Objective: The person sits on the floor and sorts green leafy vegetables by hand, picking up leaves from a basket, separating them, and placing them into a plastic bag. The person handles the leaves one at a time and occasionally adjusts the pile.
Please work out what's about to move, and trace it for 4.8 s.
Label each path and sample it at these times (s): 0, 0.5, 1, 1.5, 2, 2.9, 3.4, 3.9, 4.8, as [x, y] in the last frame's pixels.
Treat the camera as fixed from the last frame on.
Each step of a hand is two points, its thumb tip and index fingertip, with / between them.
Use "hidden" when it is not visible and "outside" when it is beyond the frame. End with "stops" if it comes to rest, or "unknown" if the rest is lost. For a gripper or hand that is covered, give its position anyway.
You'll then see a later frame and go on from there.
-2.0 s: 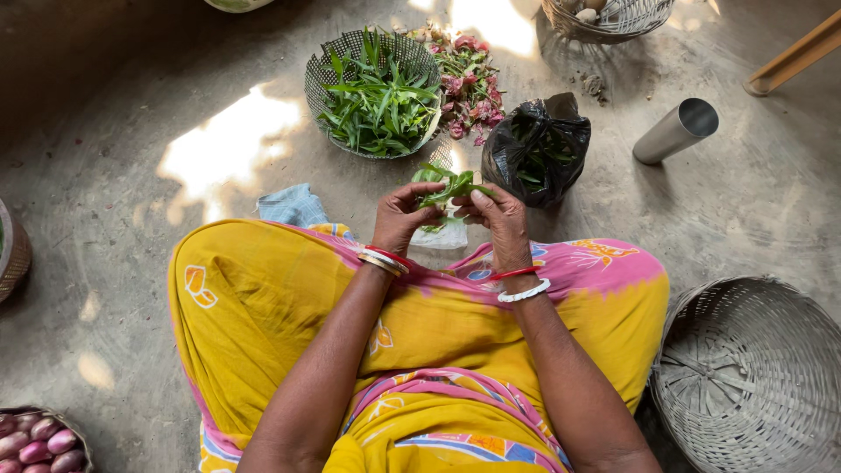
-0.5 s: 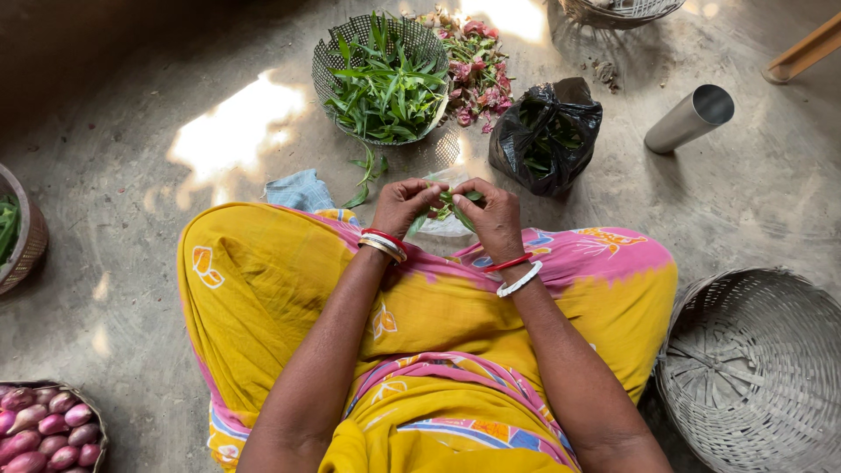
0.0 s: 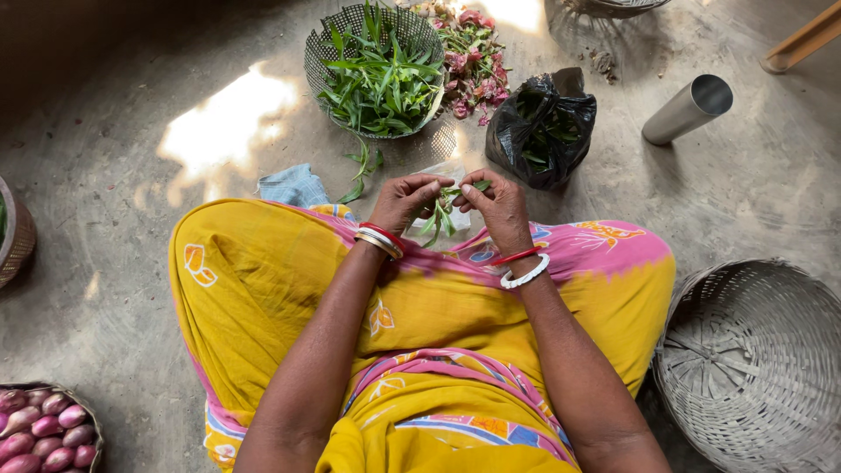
left hand: [438, 184]/[449, 183] [436, 190]/[438, 177] [442, 208]/[446, 167] [433, 196]/[446, 175] [435, 189]/[443, 176] [449, 215]/[446, 180] [441, 215]/[446, 188] [427, 182]/[436, 180] [425, 183]/[428, 184]
right hand: [463, 187]/[460, 185] [453, 204]/[451, 189] [454, 200]/[456, 191] [456, 197]/[457, 190] [455, 200]/[456, 193] [452, 206]/[452, 198] [457, 202]/[457, 197] [460, 202]/[457, 197] [473, 186]/[463, 178]

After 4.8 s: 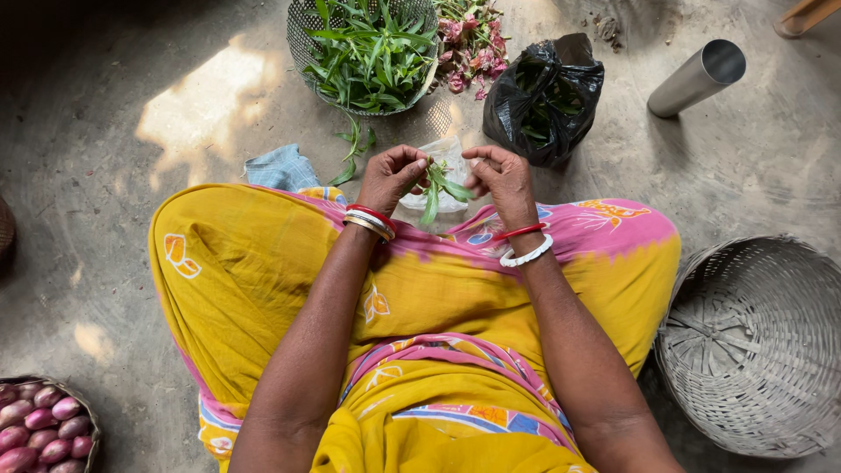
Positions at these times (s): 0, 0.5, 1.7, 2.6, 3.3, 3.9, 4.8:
left hand: [423, 161]/[427, 162] [427, 167]/[432, 167] [432, 170]/[438, 170] [429, 167]/[433, 168] [433, 165]/[432, 163] [409, 152]/[414, 152] [409, 153]/[403, 151]
right hand: [474, 163]/[463, 155] [442, 181]/[442, 171] [466, 170]/[454, 167] [459, 173]/[458, 181] [438, 181]/[438, 187] [453, 155]/[450, 170] [428, 131]/[403, 110]

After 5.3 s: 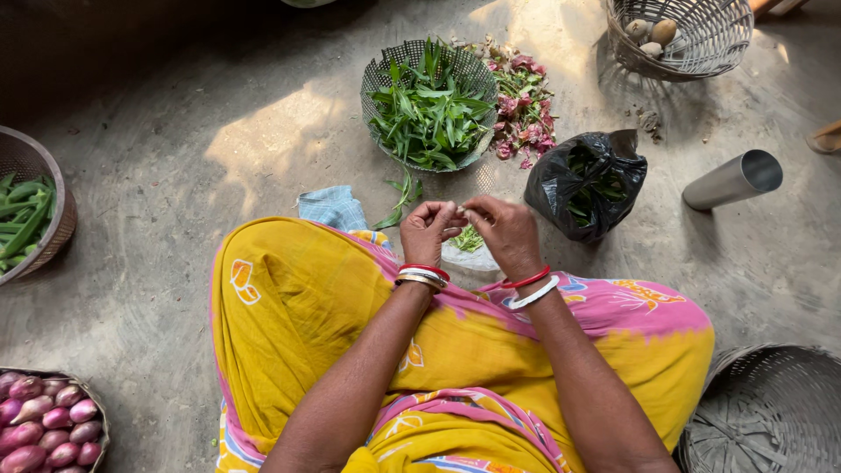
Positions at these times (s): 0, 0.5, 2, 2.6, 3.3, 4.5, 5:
green leafy sprig with long stem: [401, 200] [407, 195] [479, 237] [478, 235] [478, 254] [482, 268] [478, 271]
left hand: [449, 203]/[452, 206] [447, 222]/[421, 202] [458, 234]/[462, 212] [471, 232]/[472, 224] [470, 226]/[477, 226] [480, 239]/[486, 240] [481, 239]/[481, 237]
right hand: [468, 213]/[468, 206] [453, 130]/[444, 104] [497, 243]/[490, 234] [498, 245]/[486, 230] [493, 246]/[495, 237] [513, 245]/[493, 244] [490, 257]/[493, 250]

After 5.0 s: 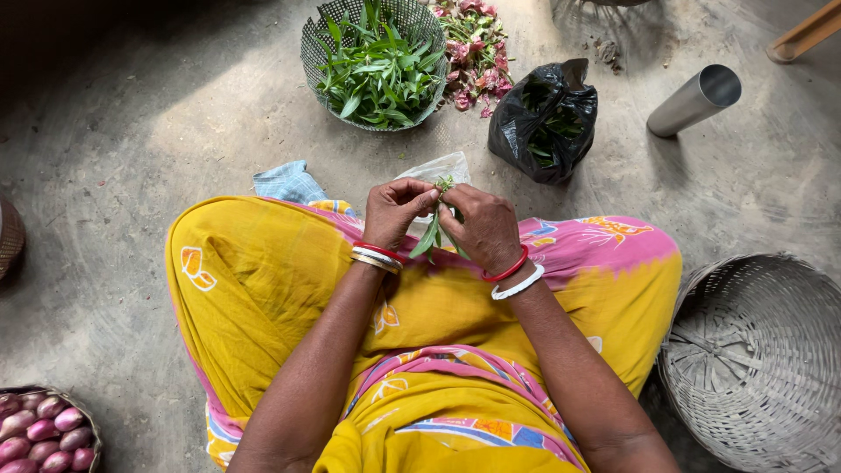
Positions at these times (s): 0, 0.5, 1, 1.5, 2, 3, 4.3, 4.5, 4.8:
green leafy sprig with long stem: [438, 226] [438, 227] [445, 219] [442, 219] [439, 206] [443, 206] [431, 195] [430, 195] [446, 205]
left hand: [434, 193]/[435, 191] [431, 195]/[434, 193] [427, 192]/[432, 188] [426, 189]/[431, 186] [417, 181]/[420, 179] [420, 193]/[416, 192] [424, 187]/[419, 187] [427, 191]/[423, 189] [432, 193]/[426, 189]
right hand: [441, 207]/[444, 200] [452, 194]/[452, 213] [461, 192]/[447, 196] [443, 194]/[439, 198] [467, 132]/[460, 141] [372, 25]/[372, 10] [432, 197]/[441, 195] [432, 192]/[438, 192] [441, 187]/[439, 200]

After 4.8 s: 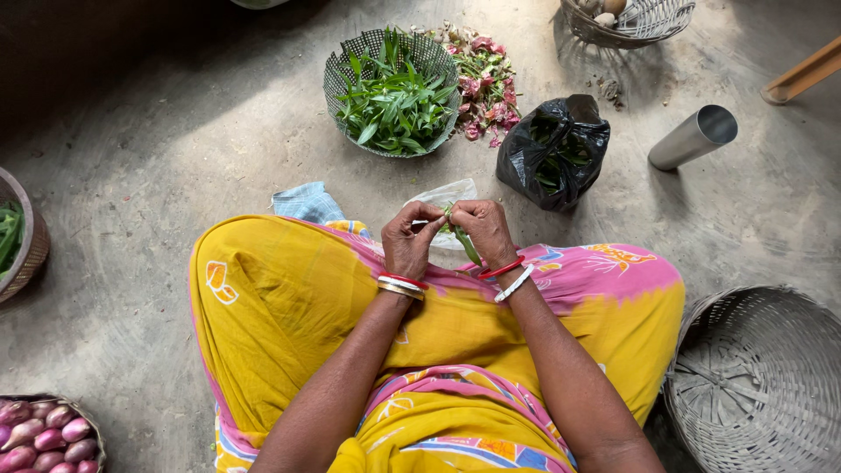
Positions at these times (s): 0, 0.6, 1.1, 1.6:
green leafy sprig with long stem: [456, 230] [492, 250] [499, 237] [464, 229]
left hand: [444, 218]/[439, 214] [452, 192]/[450, 191] [454, 215]/[462, 209] [467, 232]/[463, 216]
right hand: [453, 214]/[450, 225] [492, 223]/[488, 231] [505, 214]/[498, 220] [470, 216]/[457, 203]

